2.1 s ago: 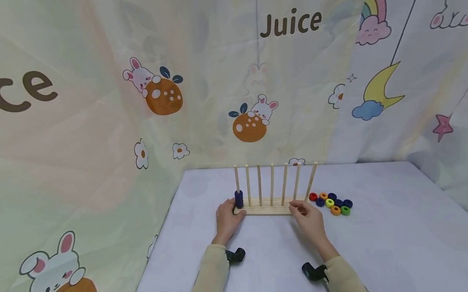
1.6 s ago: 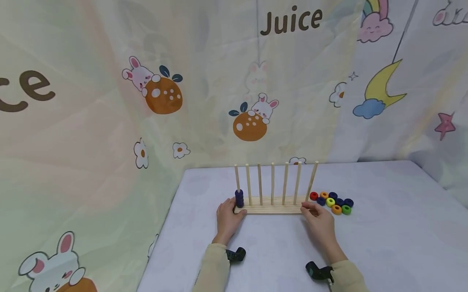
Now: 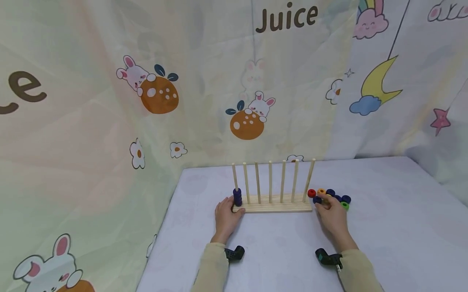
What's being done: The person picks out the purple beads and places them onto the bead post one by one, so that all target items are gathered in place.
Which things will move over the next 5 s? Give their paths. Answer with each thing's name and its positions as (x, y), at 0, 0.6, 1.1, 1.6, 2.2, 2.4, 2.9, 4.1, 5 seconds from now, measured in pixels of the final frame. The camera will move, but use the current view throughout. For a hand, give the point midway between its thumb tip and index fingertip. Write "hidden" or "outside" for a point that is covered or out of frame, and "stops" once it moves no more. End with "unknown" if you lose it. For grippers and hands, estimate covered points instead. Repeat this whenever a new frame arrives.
purple bead: (317, 200) (314, 202) (315, 204) (317, 204) (312, 204) (308, 206) (300, 207) (286, 208) (274, 206)
right hand: (322, 201) (320, 203) (318, 205) (320, 205) (314, 204) (309, 206) (301, 207) (287, 209) (276, 208)

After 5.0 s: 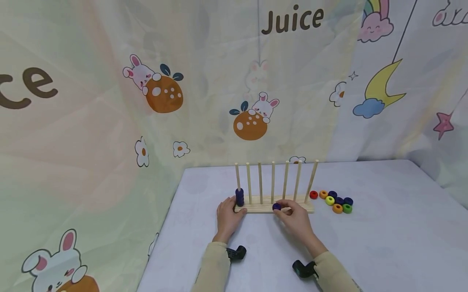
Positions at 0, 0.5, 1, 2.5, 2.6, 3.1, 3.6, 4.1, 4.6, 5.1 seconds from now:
purple bead: (276, 207) (272, 200) (267, 197) (255, 177) (254, 174) (252, 165) (243, 162) (239, 162) stops
right hand: (278, 208) (273, 203) (268, 199) (256, 178) (255, 175) (253, 166) (244, 163) (240, 162) (237, 162) (237, 166)

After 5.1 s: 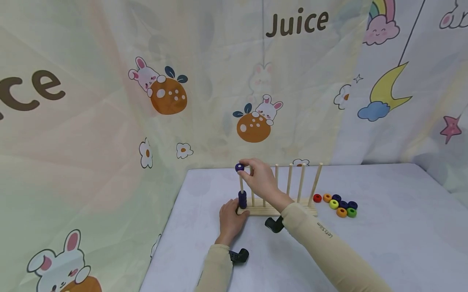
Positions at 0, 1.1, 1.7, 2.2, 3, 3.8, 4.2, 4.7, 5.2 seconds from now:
purple bead: (240, 167) (242, 190) stops
right hand: (240, 168) (250, 173) (261, 192) (273, 201) (296, 205) (322, 198) (340, 197) (353, 200) (363, 203)

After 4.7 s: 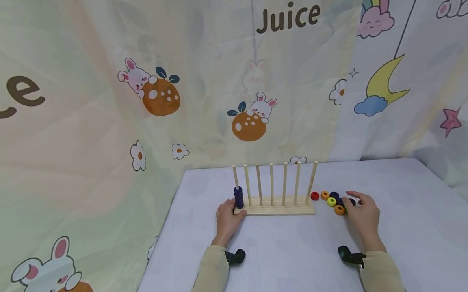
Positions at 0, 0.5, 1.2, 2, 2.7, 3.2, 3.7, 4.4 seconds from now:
purple bead: (352, 202) (352, 202) (350, 202) (349, 204) (350, 202) (346, 197) (328, 198) (314, 201)
right hand: (351, 197) (361, 201) (357, 203) (354, 206) (355, 203) (351, 198) (331, 200) (315, 204)

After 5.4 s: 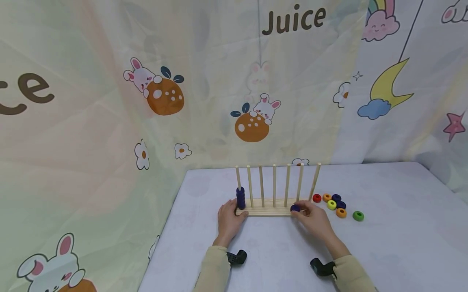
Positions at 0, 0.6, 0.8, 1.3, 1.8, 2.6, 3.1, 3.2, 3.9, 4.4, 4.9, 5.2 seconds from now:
purple bead: (295, 208) (286, 207) (284, 210) (279, 211) (266, 207) (261, 190) (254, 178) (253, 177) (244, 167) (240, 164) stops
right hand: (296, 210) (286, 209) (284, 210) (278, 213) (266, 208) (260, 191) (254, 180) (253, 179) (244, 169) (240, 165) stops

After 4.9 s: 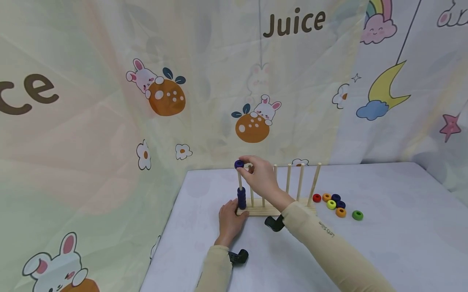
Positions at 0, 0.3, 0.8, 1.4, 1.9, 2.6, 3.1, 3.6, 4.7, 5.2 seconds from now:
purple bead: (239, 164) (239, 167) (239, 168) (240, 186) stops
right hand: (240, 165) (239, 167) (239, 170) (241, 168) (253, 182) (272, 195) (286, 200) (301, 197) (333, 200) (347, 201)

